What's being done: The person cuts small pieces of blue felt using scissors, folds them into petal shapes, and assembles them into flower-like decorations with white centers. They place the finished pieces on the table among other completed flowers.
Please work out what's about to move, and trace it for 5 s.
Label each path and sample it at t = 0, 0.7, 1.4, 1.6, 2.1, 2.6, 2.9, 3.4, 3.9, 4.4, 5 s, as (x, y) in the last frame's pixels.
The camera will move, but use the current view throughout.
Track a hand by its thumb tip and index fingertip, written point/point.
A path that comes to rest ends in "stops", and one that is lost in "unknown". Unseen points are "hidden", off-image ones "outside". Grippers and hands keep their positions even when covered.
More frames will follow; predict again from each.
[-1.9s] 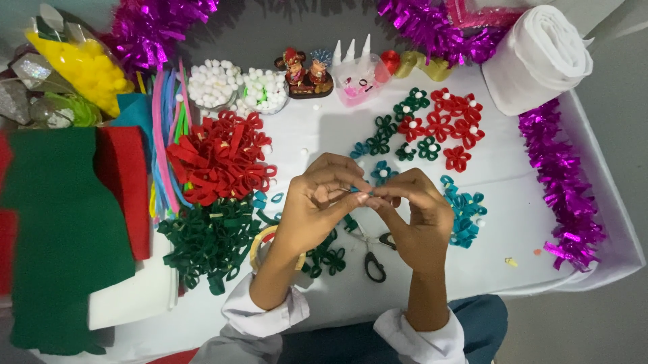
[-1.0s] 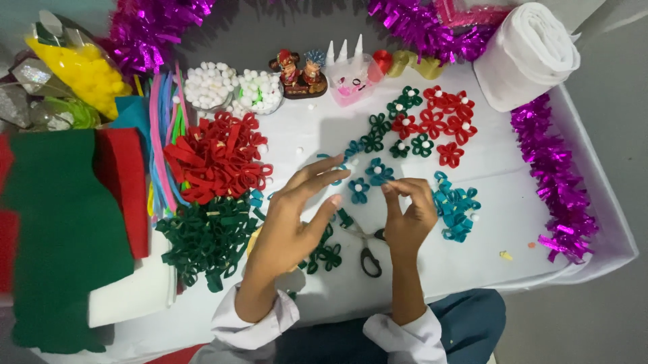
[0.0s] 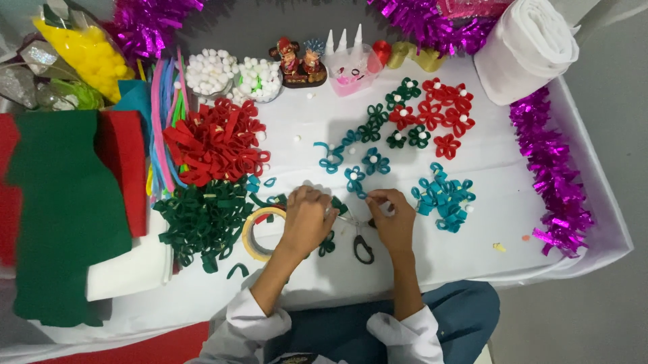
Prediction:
left hand: (334, 210)/(330, 202) (354, 181)/(364, 159) (358, 144)/(360, 138) (353, 142)/(359, 139) (333, 144)/(339, 133) (341, 157)/(343, 153) (344, 151)/(343, 155) (342, 154)/(341, 155) (346, 158)/(343, 157) (343, 155)/(341, 155) (342, 153)/(340, 154)
right hand: (367, 196)/(369, 195) (371, 173)/(368, 173) (384, 151)/(382, 149) (382, 150)/(379, 149) (357, 143)/(357, 146) (363, 142)/(361, 142) (363, 148)/(361, 143) (359, 149)/(361, 146) (355, 150)/(349, 137) (358, 140)/(352, 134) (357, 151)/(358, 149)

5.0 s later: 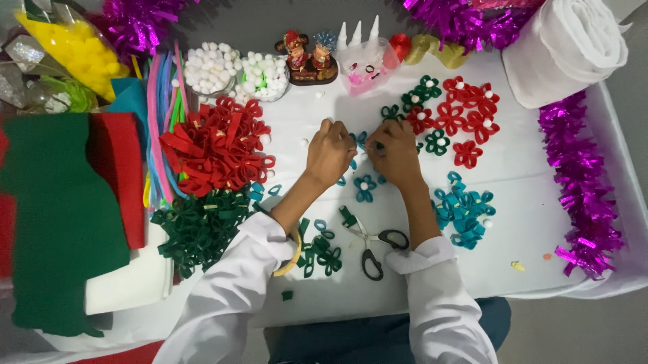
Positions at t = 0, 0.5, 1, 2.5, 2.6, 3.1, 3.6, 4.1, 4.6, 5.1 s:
left hand: (352, 148)/(350, 150) (340, 139)/(347, 127) (345, 146)/(351, 129) (343, 145)/(349, 127) (344, 147)/(349, 127) (327, 145)/(338, 139) (326, 155)/(333, 142) (326, 171)/(329, 158) (315, 198)/(318, 193) (327, 183)/(325, 171)
right hand: (369, 146)/(370, 145) (379, 135)/(372, 133) (377, 131)/(366, 132) (362, 143)/(364, 137) (362, 140)/(363, 136) (377, 138)/(379, 133) (367, 161)/(359, 150) (345, 163)/(348, 164) (348, 209)/(348, 201) (347, 196)/(344, 192)

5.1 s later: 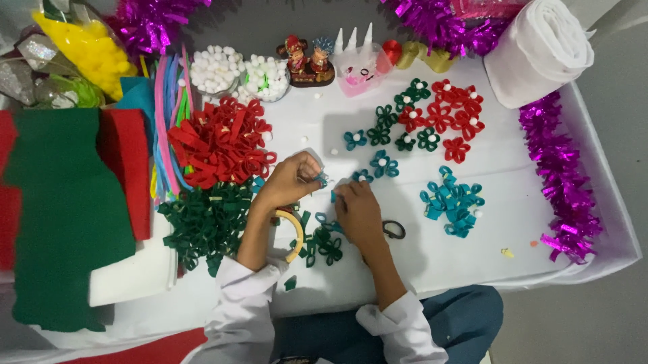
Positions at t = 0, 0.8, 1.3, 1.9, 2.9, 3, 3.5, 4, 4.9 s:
straight blue felt strip: (321, 181) (325, 191) (319, 189) (330, 181) (329, 182) (327, 183) (317, 198) (326, 194) (326, 194)
folded blue felt petal: (335, 195) (331, 196) (347, 188) hidden (432, 229) stops
left hand: (320, 185)/(318, 174) (325, 195)/(323, 187) (329, 203)/(333, 185) (321, 187)/(333, 171) (329, 190)/(336, 177) (333, 191)/(338, 180) (317, 189)/(323, 183) (308, 180)/(312, 169) (204, 196)/(245, 162)
right hand: (339, 198)/(336, 194) (330, 202)/(326, 185) (350, 195)/(351, 189) (410, 213)/(418, 200) (331, 190)/(332, 190) (330, 189)/(333, 189) (389, 225)/(394, 226) (348, 231)/(346, 224) (299, 200)/(297, 189)

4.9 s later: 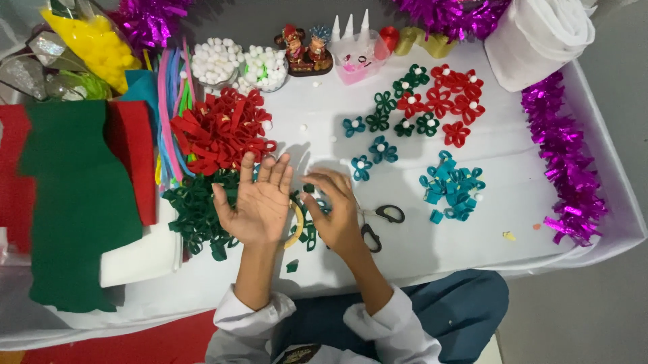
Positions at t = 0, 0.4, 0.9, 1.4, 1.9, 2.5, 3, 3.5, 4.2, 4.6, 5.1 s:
yellow tape roll: (278, 223) (278, 223) (278, 223) (276, 220) (262, 218) (253, 208) (281, 211) (293, 206) (288, 207) (297, 217) (308, 237)
small green felt piece: (309, 188) (318, 163) stops
left hand: (211, 188)/(250, 154) (219, 192)/(257, 158) (246, 191)/(253, 171) (293, 246)/(276, 201) (282, 242)/(252, 187) (274, 227)/(232, 179) (236, 205)/(277, 182) (248, 202)/(295, 183) (271, 220)/(277, 173) (308, 238)/(266, 196) (311, 274)/(285, 207)
right hand: (304, 191)/(301, 180) (295, 208)/(296, 206) (347, 225)/(351, 219) (353, 259)/(351, 257) (352, 252)/(357, 229) (312, 208)/(304, 206) (314, 233)/(327, 192) (335, 197)/(333, 187) (314, 220)/(329, 208) (348, 204)/(340, 210) (367, 178)/(361, 185)

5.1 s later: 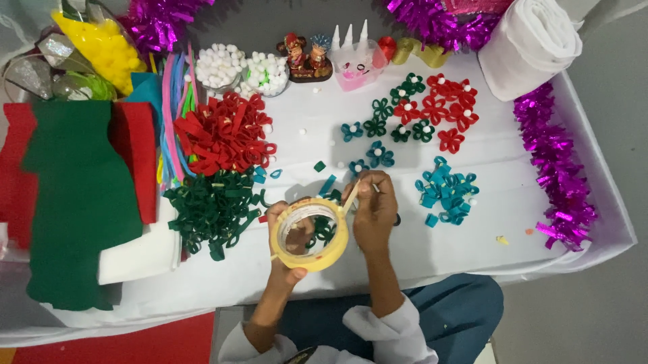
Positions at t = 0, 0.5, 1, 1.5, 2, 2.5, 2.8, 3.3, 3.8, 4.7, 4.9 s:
yellow tape roll: (309, 234) (324, 261) (315, 262) (303, 247) (289, 248) (301, 252) (298, 254) (296, 245) (301, 241) (313, 239) (304, 237)
black-handled scissors: (376, 213) (376, 213) (376, 213) (376, 213) (349, 230) (348, 240) (306, 246) (259, 246) (258, 240) (334, 226) (340, 220)
left hand: (310, 273)/(286, 207) (312, 278)/(327, 215) (334, 247)/(329, 243) (319, 218)/(315, 214) (315, 218)/(323, 204) (320, 222)/(331, 202) (321, 218)/(335, 198) (319, 216)/(331, 197) (321, 212)/(330, 192) (326, 210)/(318, 176) (318, 208)/(310, 177)
right hand: (366, 180)/(361, 187) (339, 242)/(336, 246) (347, 229)/(338, 234) (371, 242)/(382, 221) (373, 243)/(386, 222) (380, 268)/(386, 236) (368, 270)/(366, 231) (357, 257)/(372, 237) (361, 244)/(376, 235) (372, 226)/(384, 229) (365, 226)/(385, 226)

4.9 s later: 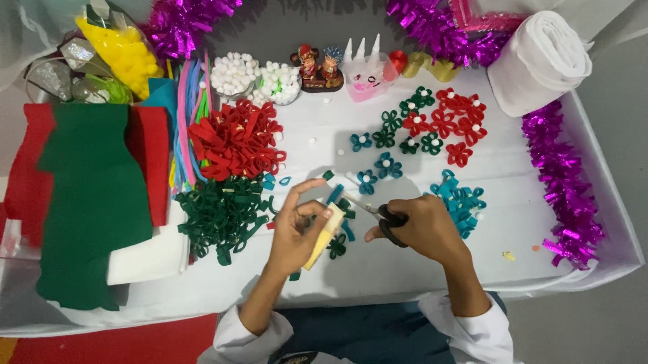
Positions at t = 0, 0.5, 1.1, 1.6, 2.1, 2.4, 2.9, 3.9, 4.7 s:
yellow tape roll: (321, 238) (295, 167) (282, 166) stops
black-handled scissors: (379, 214) (387, 214) (377, 222) (373, 228) (378, 232) (363, 232) (355, 233) (353, 256) (373, 243)
small piece of yellow tape: (348, 196) (360, 190) (350, 204) (346, 214) (339, 204) (346, 200) (343, 204) (339, 216) (321, 196)
left hand: (330, 211)/(323, 180) (267, 140)/(264, 129) (329, 196)/(331, 195) (338, 215)/(340, 213) (340, 202)/(343, 197) (338, 204)/(340, 198) (335, 204)/(338, 202) (335, 219)/(336, 219) (312, 201)/(318, 195)
right hand: (375, 231)/(395, 231) (376, 227)/(398, 230) (374, 229)/(390, 227) (382, 239)/(389, 234) (365, 251)/(386, 237) (340, 251)/(372, 247) (333, 247)/(367, 253) (353, 272)/(353, 288) (383, 260)/(387, 230)

